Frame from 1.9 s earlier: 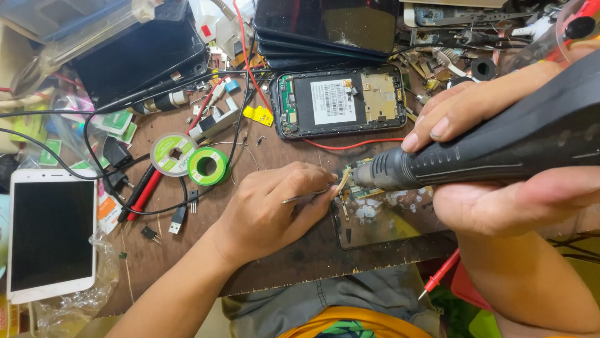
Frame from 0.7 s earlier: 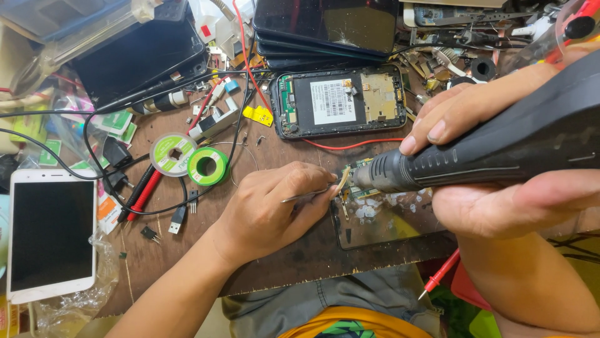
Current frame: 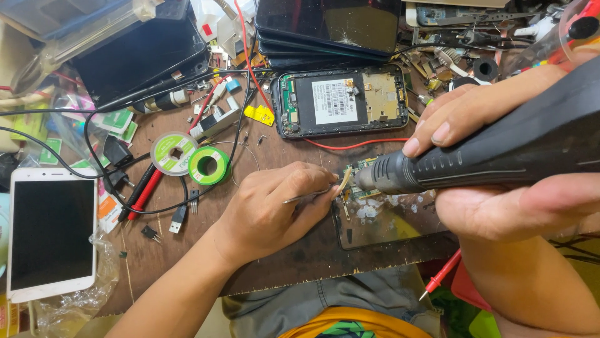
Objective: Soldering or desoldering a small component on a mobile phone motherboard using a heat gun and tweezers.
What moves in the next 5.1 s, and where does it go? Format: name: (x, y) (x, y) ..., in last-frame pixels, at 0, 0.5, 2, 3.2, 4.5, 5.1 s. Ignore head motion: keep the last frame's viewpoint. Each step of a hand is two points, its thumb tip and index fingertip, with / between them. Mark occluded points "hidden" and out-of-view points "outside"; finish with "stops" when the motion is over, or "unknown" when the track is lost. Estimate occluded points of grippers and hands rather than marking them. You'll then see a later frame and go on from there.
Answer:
black heat gun: (499, 146) (497, 147) (498, 146) (487, 146) (493, 134) (500, 128)
right hand: (586, 194)/(451, 137) (583, 196)/(452, 138) (582, 188)/(448, 138) (567, 195)/(451, 138) (587, 162)/(528, 38) (598, 145)/(480, 97)

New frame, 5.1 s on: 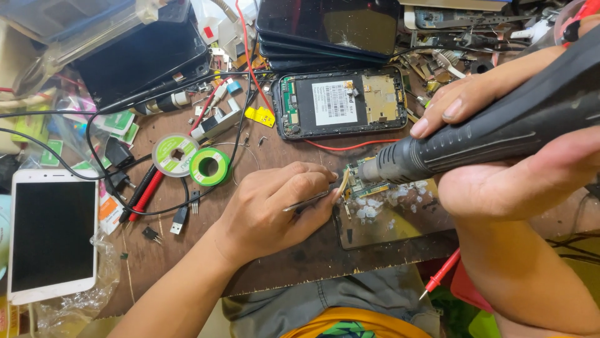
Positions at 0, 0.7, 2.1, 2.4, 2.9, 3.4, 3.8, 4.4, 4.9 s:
black heat gun: (497, 128) (521, 118) (512, 125) stops
right hand: (591, 142)/(477, 98) outside/(524, 24) outside/(492, 63) outside/(512, 50) outside/(515, 40) outside/(532, 35) (597, 140)/(458, 127) outside/(507, 47) outside/(475, 90)

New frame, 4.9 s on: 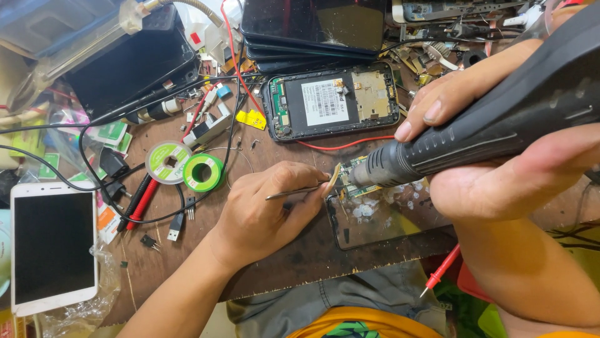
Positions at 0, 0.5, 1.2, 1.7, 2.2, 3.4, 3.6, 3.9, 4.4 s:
black heat gun: (489, 122) (520, 112) (588, 83) (570, 86) (544, 100) (510, 114) (512, 113) (511, 112) (503, 128)
right hand: (584, 137)/(458, 83) outside/(483, 39) outside/(447, 124) outside/(445, 122) outside/(434, 115) outside/(512, 52) outside/(514, 31) (596, 129)/(439, 106) (598, 155)/(441, 127)

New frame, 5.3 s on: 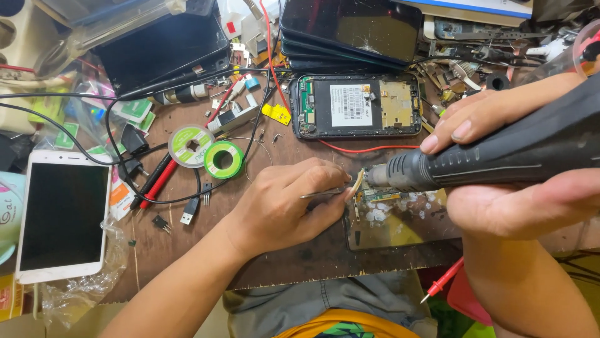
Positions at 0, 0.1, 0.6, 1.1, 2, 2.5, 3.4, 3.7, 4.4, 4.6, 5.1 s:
black heat gun: (504, 150) (505, 150) (503, 159) (500, 160) (509, 161) (519, 153) (531, 153) (530, 153) (530, 151) (527, 151) (530, 146)
right hand: (596, 186)/(476, 131) (597, 182)/(483, 129) (590, 197)/(471, 143) (579, 208)/(476, 141) outside/(468, 148) outside/(481, 137) outside/(474, 147) outside/(482, 139) outside/(521, 87) outside/(476, 131) outside/(500, 104)

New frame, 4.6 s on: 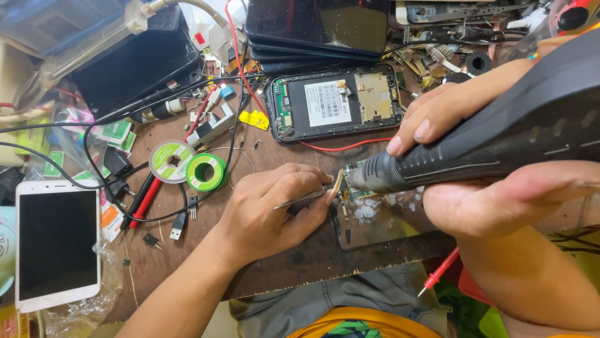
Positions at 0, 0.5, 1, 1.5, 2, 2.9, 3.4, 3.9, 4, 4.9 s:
right hand: (578, 183)/(441, 122) (581, 164)/(461, 91) (573, 181)/(443, 126) (574, 182)/(445, 131) (570, 184)/(442, 133) (580, 180)/(451, 132) (577, 181)/(448, 131) (574, 187)/(450, 133) (580, 189)/(450, 131) (574, 191)/(446, 137)

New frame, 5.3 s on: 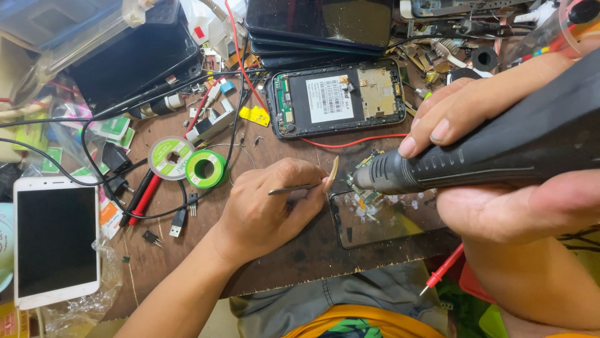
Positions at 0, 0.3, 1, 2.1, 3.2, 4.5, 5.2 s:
black heat gun: (496, 146) (500, 142) (500, 136) (488, 131) (499, 111) (510, 107) (510, 109)
metal tweezers: (296, 188) (288, 193) (330, 234) (286, 185) (293, 184) (296, 187) (296, 188)
left hand: (323, 185)/(315, 180) (324, 184)/(314, 180) (357, 228)/(350, 222) (318, 178)/(309, 168) (322, 183)/(317, 171) (325, 185)/(315, 176) (326, 183)/(316, 176)
right hand: (594, 195)/(451, 135) outside/(476, 121) outside/(470, 118) (587, 175)/(452, 115) outside/(512, 17) outside outside/(531, 4)

